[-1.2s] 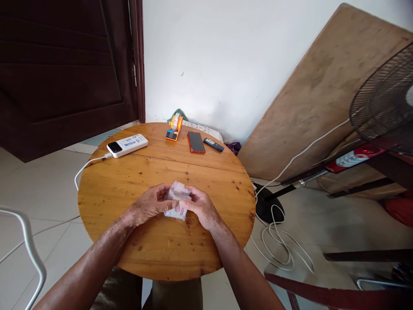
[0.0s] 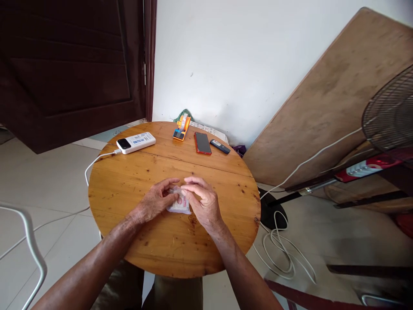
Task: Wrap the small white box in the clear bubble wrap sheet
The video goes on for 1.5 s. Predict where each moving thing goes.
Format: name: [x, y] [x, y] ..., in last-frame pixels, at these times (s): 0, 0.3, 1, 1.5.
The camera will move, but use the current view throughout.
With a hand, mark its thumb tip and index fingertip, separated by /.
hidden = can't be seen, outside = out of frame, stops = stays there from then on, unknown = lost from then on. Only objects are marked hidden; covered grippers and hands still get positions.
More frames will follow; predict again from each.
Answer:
right hand: [186, 189]/[180, 189] [184, 200]/[176, 199] [188, 210]/[190, 181] [184, 206]/[184, 187]

